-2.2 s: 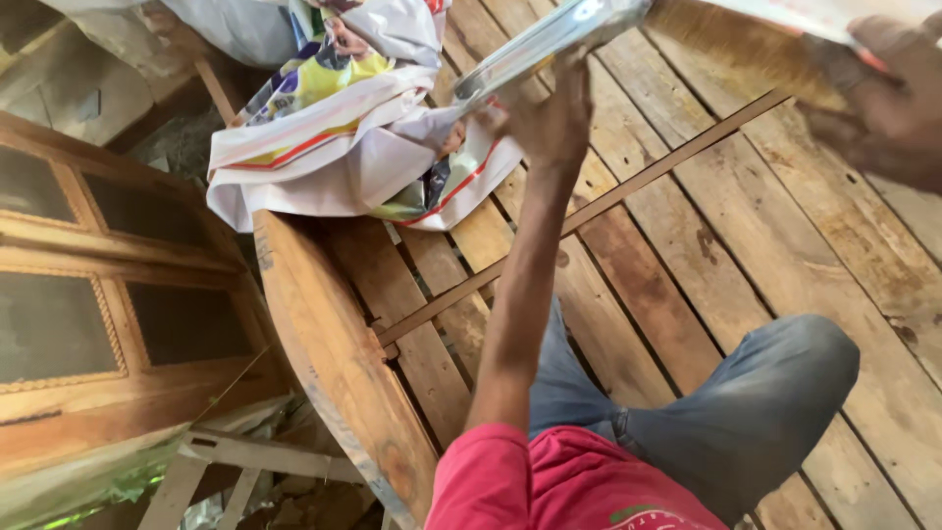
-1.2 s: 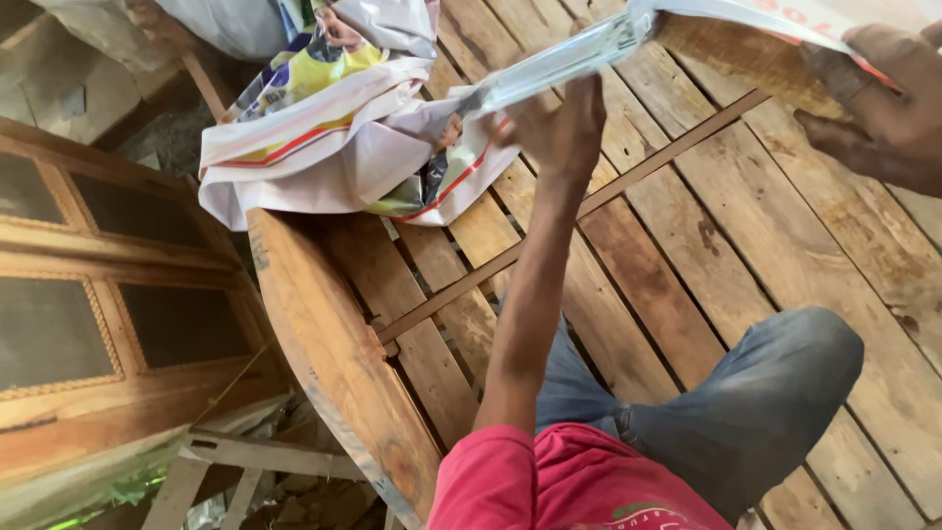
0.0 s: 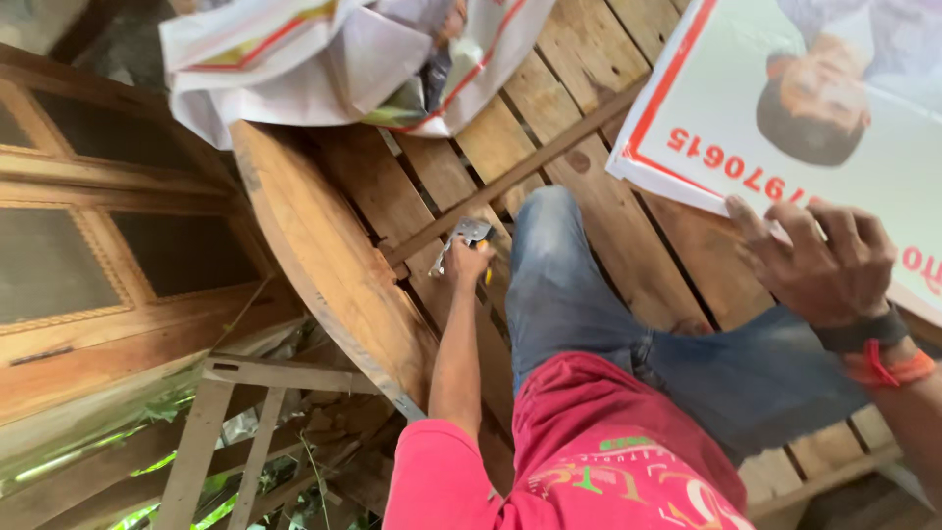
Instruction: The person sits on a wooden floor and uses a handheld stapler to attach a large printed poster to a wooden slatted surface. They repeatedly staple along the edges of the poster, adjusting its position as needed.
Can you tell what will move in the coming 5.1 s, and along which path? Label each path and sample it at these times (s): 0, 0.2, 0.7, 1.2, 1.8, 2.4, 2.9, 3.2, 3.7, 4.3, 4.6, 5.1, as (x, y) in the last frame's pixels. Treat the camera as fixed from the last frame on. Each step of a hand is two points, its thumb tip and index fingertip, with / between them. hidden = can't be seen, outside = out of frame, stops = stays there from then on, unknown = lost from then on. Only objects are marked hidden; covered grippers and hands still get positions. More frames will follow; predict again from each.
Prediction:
metal staple gun: (465, 238) (473, 249) (472, 261) (472, 261) (472, 261) (472, 261) (472, 261) (472, 261) (472, 261) (474, 256) (476, 247) (573, 206)
printed poster on wooden frame: (802, 132) (796, 155) (799, 161) (809, 172) (802, 170) (793, 179) (778, 171) (773, 171) (778, 161) (779, 173) (778, 165) (763, 159)
left hand: (499, 244)/(463, 228) (496, 253)/(466, 235) (610, 199)/(608, 178) (623, 178)/(618, 182) (616, 179)/(606, 179) (609, 184)/(600, 184) (605, 179)/(594, 167) (600, 167)/(599, 153) (500, 225)/(488, 216) (494, 258)/(467, 236) (492, 248)/(469, 244) (529, 253)/(545, 191)
right hand: (746, 232)/(733, 198) (710, 228)/(717, 203) (660, 188)/(671, 182) (636, 194)/(639, 197) (642, 245)/(652, 231) (631, 195)/(633, 183) (623, 183)/(633, 170) (613, 173)/(624, 174) (612, 161)/(622, 147) (607, 164)/(615, 153) (606, 161)/(615, 148) (607, 160)/(625, 153)

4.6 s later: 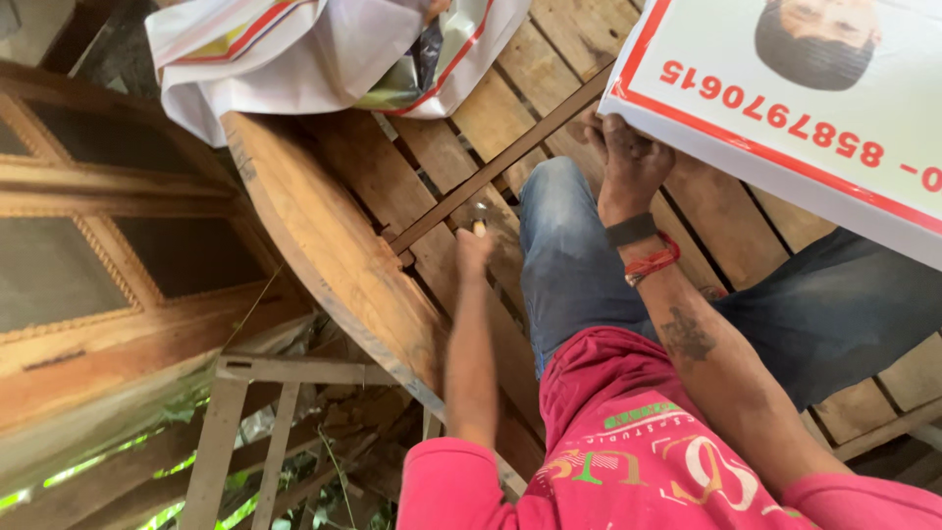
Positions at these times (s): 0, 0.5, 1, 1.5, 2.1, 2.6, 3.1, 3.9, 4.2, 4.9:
metal staple gun: (480, 224) (576, 157) (581, 146) (584, 149) (584, 149) (585, 151) (591, 150) (591, 154) (591, 154) (524, 200)
printed poster on wooden frame: (795, 100) (778, 99) (778, 110) (776, 111) (788, 106) (782, 113) (782, 114) (782, 112) (779, 110) (815, 114)
left hand: (497, 225)/(473, 224) (535, 220)/(546, 151) (538, 205)/(554, 146) (552, 206)/(557, 152) (568, 200)/(556, 152) (568, 213)/(561, 155) (561, 208)/(566, 144) (593, 178)/(580, 162) (598, 171)/(584, 162) (546, 214)/(536, 216)
right hand: (609, 115)/(618, 102) (610, 118)/(629, 108) (602, 132)/(627, 113) (613, 142)/(620, 116) (640, 119)/(628, 107) (624, 118)/(637, 107) (624, 121)/(634, 110) (623, 120)/(640, 107) (625, 121)/(637, 109) (706, 163)/(684, 147)

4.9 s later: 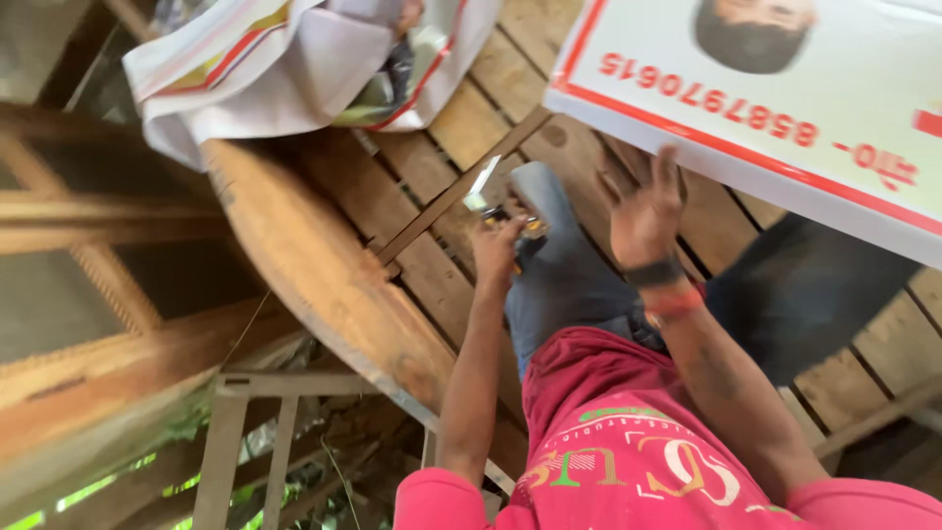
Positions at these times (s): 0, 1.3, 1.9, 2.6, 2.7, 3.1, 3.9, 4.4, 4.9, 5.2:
metal staple gun: (497, 203) (624, 215) (666, 203) (655, 207) (659, 203) (587, 231) (578, 205) (589, 215) (585, 212) (599, 215)
printed poster on wooden frame: (765, 100) (790, 125) (791, 125) (782, 113) (783, 104) (776, 107) (793, 103) (792, 109) (791, 114) (785, 117)
left hand: (524, 216)/(515, 219) (635, 260)/(624, 242) (645, 253)/(644, 197) (655, 222)/(644, 207) (658, 219)/(646, 203) (609, 262)/(610, 248) (600, 231)/(591, 218) (612, 258)/(606, 233) (611, 255)/(604, 234) (618, 261)/(616, 230)
right hand: (665, 156)/(645, 141) (717, 171)/(753, 155) (706, 176)/(725, 160) (698, 177)/(723, 160) (697, 174)/(721, 157) (693, 173)/(709, 161) (724, 167)/(742, 151) (720, 171)/(715, 168) (712, 178)/(710, 168) (708, 172)/(708, 172)

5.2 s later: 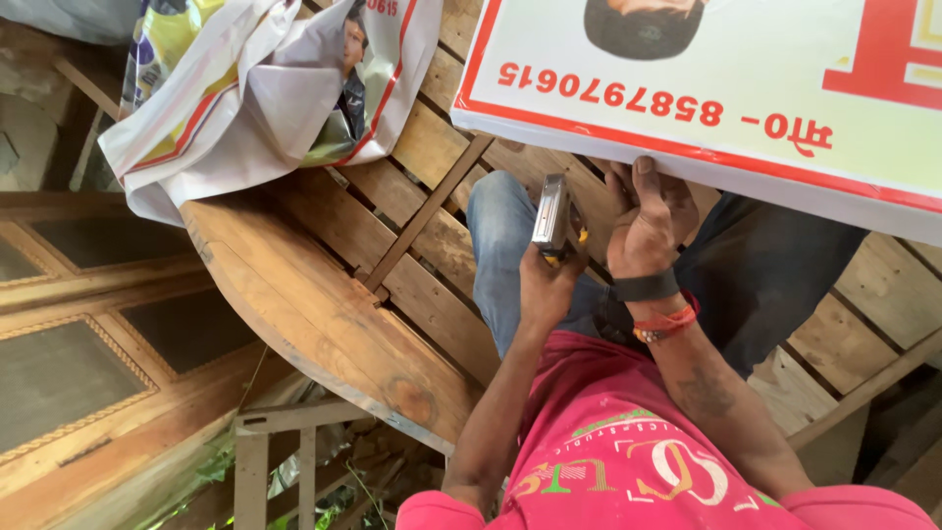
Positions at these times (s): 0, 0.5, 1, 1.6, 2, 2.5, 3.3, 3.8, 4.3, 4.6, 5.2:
metal staple gun: (555, 215) (599, 202) (606, 196) (581, 219) (501, 223) (509, 192) (536, 176) (536, 178) (538, 220) stops
printed poster on wooden frame: (706, 94) (710, 97) (706, 100) (709, 93) (682, 88) (678, 81) (672, 81) (669, 71) (749, 62) (791, 60) (738, 14)
left hand: (580, 258)/(574, 227) (592, 253)/(586, 198) (615, 219)/(595, 196) (596, 237)/(593, 221) (531, 261)/(522, 235) (530, 246)/(522, 206) (555, 201)/(535, 183) (556, 206)/(549, 194) (551, 242)/(558, 231) (549, 243)/(553, 234) (555, 243)/(561, 233)
right hand: (642, 160)/(645, 159) (641, 157)/(658, 139) (642, 164)/(664, 143) (641, 160)/(662, 147) (571, 141)/(572, 121) (560, 132)/(581, 115) (562, 137)/(575, 123) (561, 130)/(575, 116) (891, 217)/(808, 200) outside (912, 143)/(885, 134)

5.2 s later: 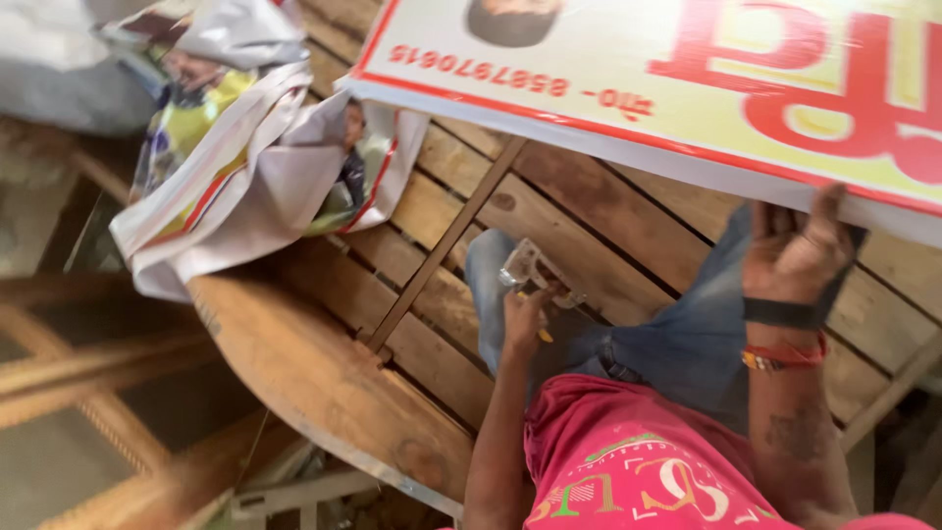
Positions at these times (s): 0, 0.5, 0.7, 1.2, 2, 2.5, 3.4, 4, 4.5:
metal staple gun: (533, 274) (532, 276) (523, 273) (530, 225) (569, 195) (565, 188) (512, 205) (554, 184) (556, 183)
printed poster on wooden frame: (684, 88) (657, 102) (662, 106) (648, 108) stops
left hand: (550, 291)/(555, 281) (550, 293)/(545, 273) (534, 301)/(529, 270) (546, 277)/(535, 233) (581, 224)/(561, 203) (576, 203)/(559, 194) (541, 214)/(525, 205) (554, 226)/(543, 188) (561, 223)/(548, 184)
right hand: (846, 182)/(824, 176) (641, 185)/(629, 162) (612, 143)/(610, 140) (603, 157)/(611, 146) (598, 162)/(608, 149) (594, 152)/(606, 134) (591, 146)/(604, 144) stops

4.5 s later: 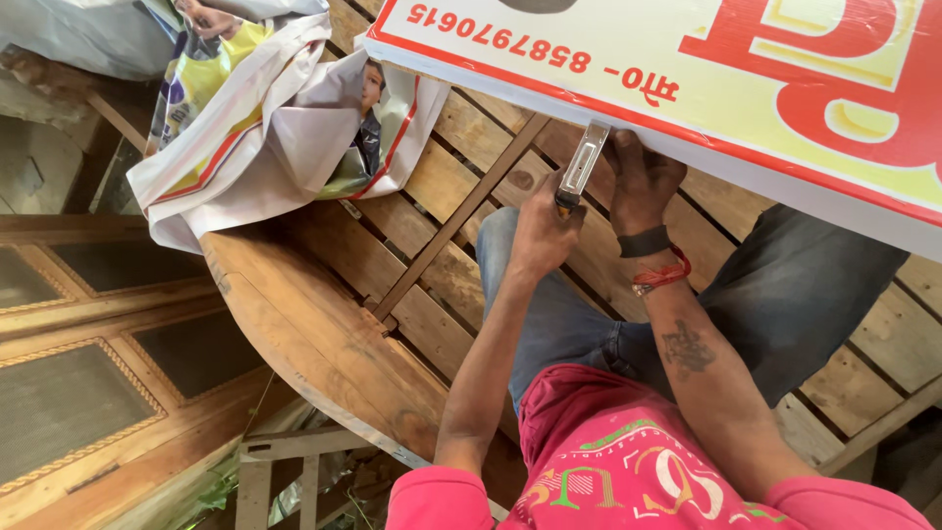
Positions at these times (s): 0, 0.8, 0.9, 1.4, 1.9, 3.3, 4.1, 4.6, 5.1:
metal staple gun: (581, 163) (582, 163) (582, 162) (554, 206) (521, 182) (565, 215) (574, 235) (670, 189) (659, 189)
printed poster on wooden frame: (692, 82) (690, 87) (690, 84) (691, 83) (693, 76) (688, 84) (732, 98) (729, 94) (723, 97)
left hand: (582, 208)/(572, 164) (594, 174)/(578, 174) (596, 172)/(581, 170) (565, 243)/(568, 230) (551, 196)/(547, 191) (582, 235)/(583, 228) (592, 282)/(588, 250) (647, 248)/(651, 174) (656, 224)/(647, 190)
right hand: (625, 133)/(633, 120) (622, 133)/(631, 121) (620, 132)/(629, 122) (622, 130)/(631, 121) (621, 127)/(631, 112) (627, 134)/(641, 124) (720, 152)/(724, 142) (716, 158)/(709, 155) (704, 159)/(697, 161)

